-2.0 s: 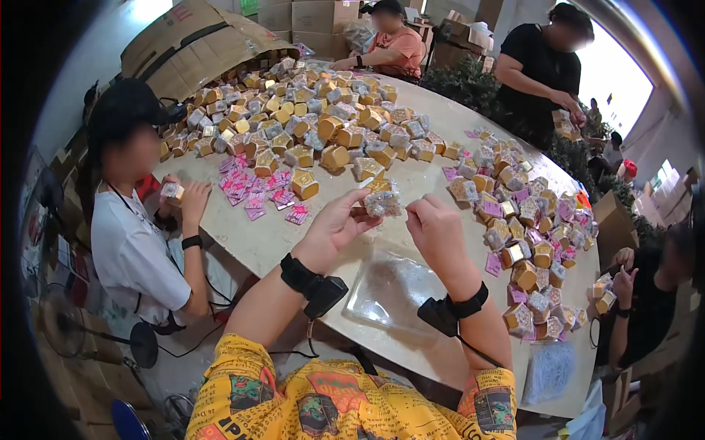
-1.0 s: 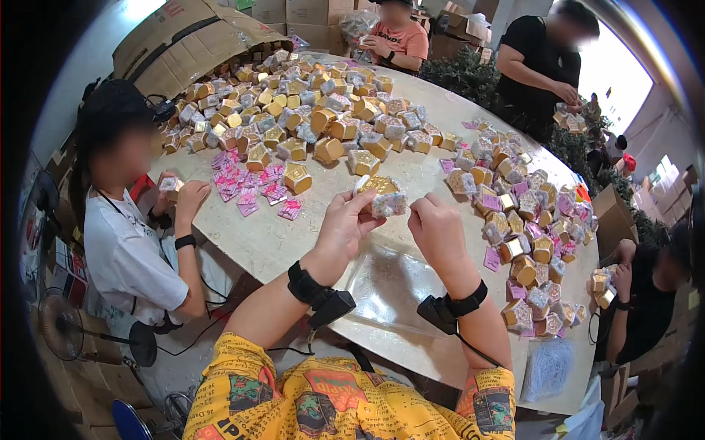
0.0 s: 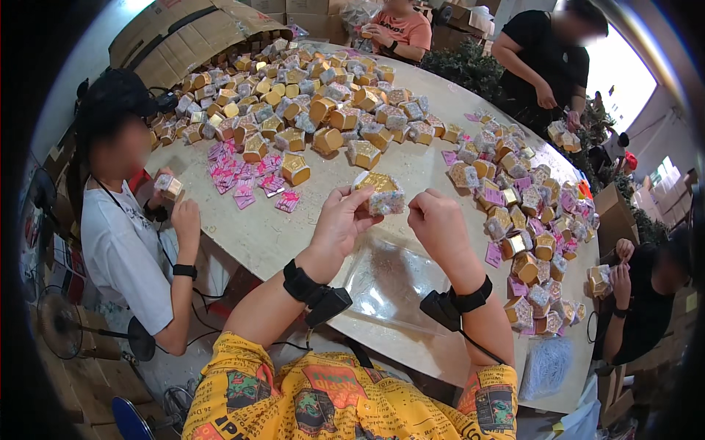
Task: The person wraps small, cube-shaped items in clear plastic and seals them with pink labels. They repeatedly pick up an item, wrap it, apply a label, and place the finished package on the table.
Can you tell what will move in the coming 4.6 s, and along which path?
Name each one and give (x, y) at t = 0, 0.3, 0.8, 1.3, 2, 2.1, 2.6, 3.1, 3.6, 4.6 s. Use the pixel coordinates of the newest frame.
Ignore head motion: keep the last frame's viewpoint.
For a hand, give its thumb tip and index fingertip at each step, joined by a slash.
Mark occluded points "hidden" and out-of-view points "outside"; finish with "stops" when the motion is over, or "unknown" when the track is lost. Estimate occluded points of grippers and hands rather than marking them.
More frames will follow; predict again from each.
gold glittery house ornament: (381, 195) (381, 193) (380, 195) (379, 195) (465, 181) (515, 164) hidden hidden hidden hidden
pink paper tag: (287, 201) (287, 201) (287, 201) (287, 201) (287, 201) (287, 201) (288, 201) (302, 211) (375, 241) (399, 251)
left hand: (367, 186)/(361, 188) (368, 183)/(361, 187) (368, 186)/(362, 189) (364, 185)/(365, 187) (380, 203)/(385, 203) (366, 218)/(370, 209) (294, 221)/(289, 202) (304, 219)/(298, 207) (369, 256)/(380, 231) (404, 241)/(398, 241)
right hand: (414, 210)/(415, 210) (414, 209)/(416, 209) (413, 210)/(416, 211) (408, 213)/(407, 211) (478, 195)/(484, 198) (504, 193)/(516, 187) (394, 285)/(393, 280) (404, 280)/(401, 271) (413, 266)/(411, 262) (418, 246)/(412, 234)

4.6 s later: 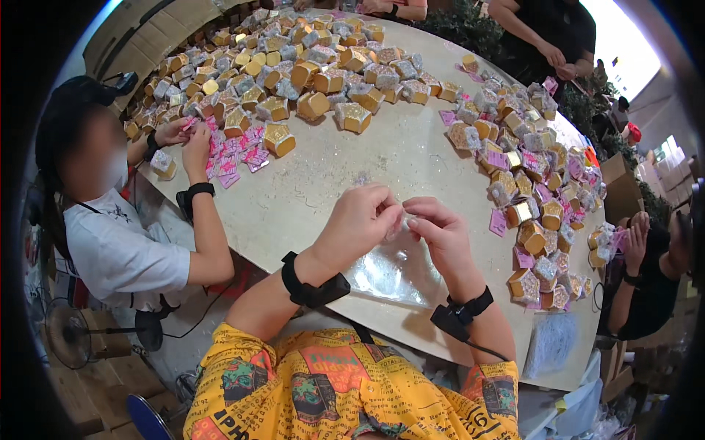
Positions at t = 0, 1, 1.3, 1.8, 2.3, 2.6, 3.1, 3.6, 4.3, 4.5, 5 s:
gold glittery house ornament: (352, 117) (352, 117) (352, 117) (344, 113) (349, 128) (352, 137) (361, 154) (362, 156) (363, 155) (365, 157) (368, 165)
left hand: (399, 211)/(393, 212) (415, 210)/(410, 208) (423, 201)/(421, 205) (381, 125)/(374, 118) (367, 122)/(360, 112) (338, 124)/(348, 128) (342, 139)/(362, 147) (343, 141)/(362, 149) (343, 140)/(361, 149) (348, 141)/(364, 151) (352, 148)/(369, 154)
right hand: (415, 216)/(409, 203) (430, 213)/(427, 207) (440, 210)/(433, 200) (457, 199)/(456, 193) (457, 202)/(457, 197) (443, 206)/(443, 203) (403, 178)/(407, 176) (392, 179)/(396, 176) (397, 179)/(402, 178) (397, 180)/(402, 178) (393, 186)/(396, 187)

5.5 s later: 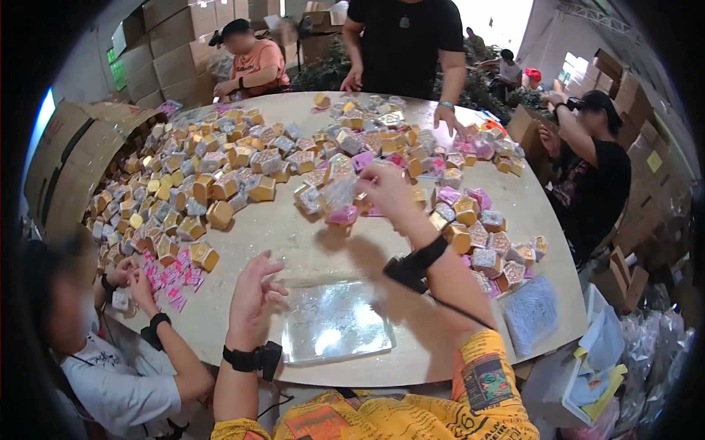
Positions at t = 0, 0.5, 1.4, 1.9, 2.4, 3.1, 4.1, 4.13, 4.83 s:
gold glittery house ornament: (336, 196) (336, 213) stops
gold glittery house ornament: (203, 256) (203, 257) (225, 261) (269, 266) (245, 290) (230, 302) stops
pink paper tag: (190, 281) (190, 281) (190, 281) (190, 281) (190, 281) (210, 289) (200, 292) (200, 292) (205, 309)
left hand: (262, 260)/(270, 256) (217, 272)/(200, 253) (227, 268)/(210, 247) (271, 291)/(265, 243) (258, 297)/(247, 266) (220, 296)/(206, 284) (193, 299)/(199, 284) (192, 300)/(199, 283) (207, 288)/(199, 272)
right hand: (353, 189)/(359, 183) (337, 320)/(335, 315) (348, 301)/(346, 298) (318, 238)/(314, 235) (318, 257)/(314, 257) (333, 275)/(330, 275) (229, 277)/(228, 275) (228, 277)/(227, 275) (217, 258)/(215, 258)

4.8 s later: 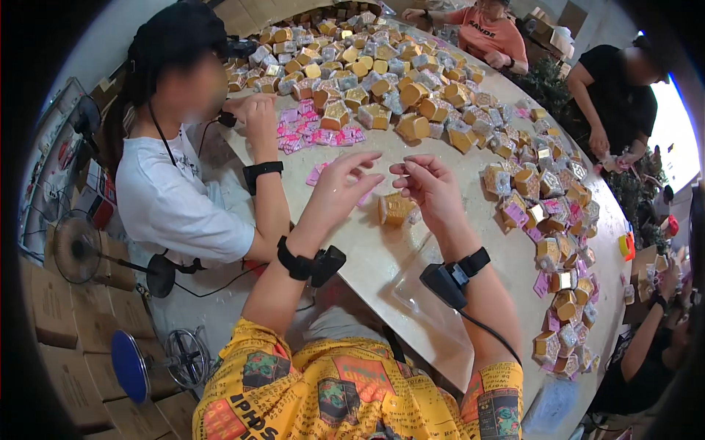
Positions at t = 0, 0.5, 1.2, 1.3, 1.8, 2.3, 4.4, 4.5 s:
gold glittery house ornament: (397, 209) (397, 209) (397, 209) (397, 209) (397, 209) (411, 208) (429, 228) (428, 230)
left hand: (377, 177)/(378, 158) (408, 199)/(421, 186) (433, 237)/(438, 228) (435, 241)/(437, 234) (433, 242)/(433, 243) (407, 222)/(406, 193) (418, 249)/(431, 213) (417, 250)/(431, 214)
right hand: (411, 162)/(406, 159) (431, 187)/(424, 187) (447, 235)/(447, 239) (448, 237)/(447, 242) (448, 259)/(448, 246) (460, 236)/(462, 234) (450, 246)/(452, 243) (451, 247)/(453, 244)

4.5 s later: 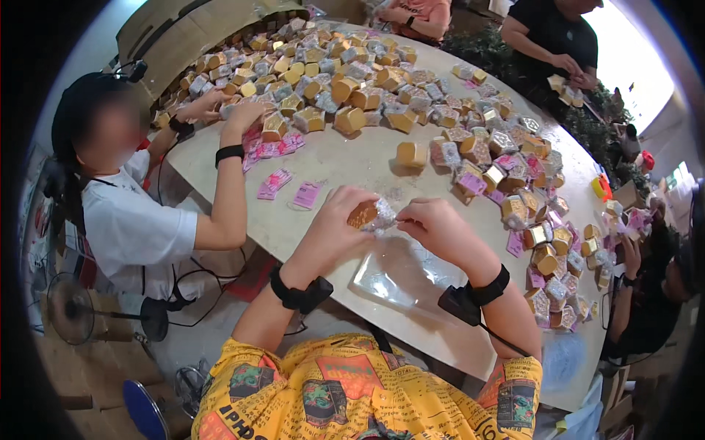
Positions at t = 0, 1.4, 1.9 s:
gold glittery house ornament: (370, 216) (415, 162) hidden
left hand: (372, 238)/(376, 199) (348, 261)/(346, 233) (330, 258)/(328, 245)
right hand: (404, 227)/(406, 224) (410, 183)/(417, 150) (435, 104)/(447, 92)

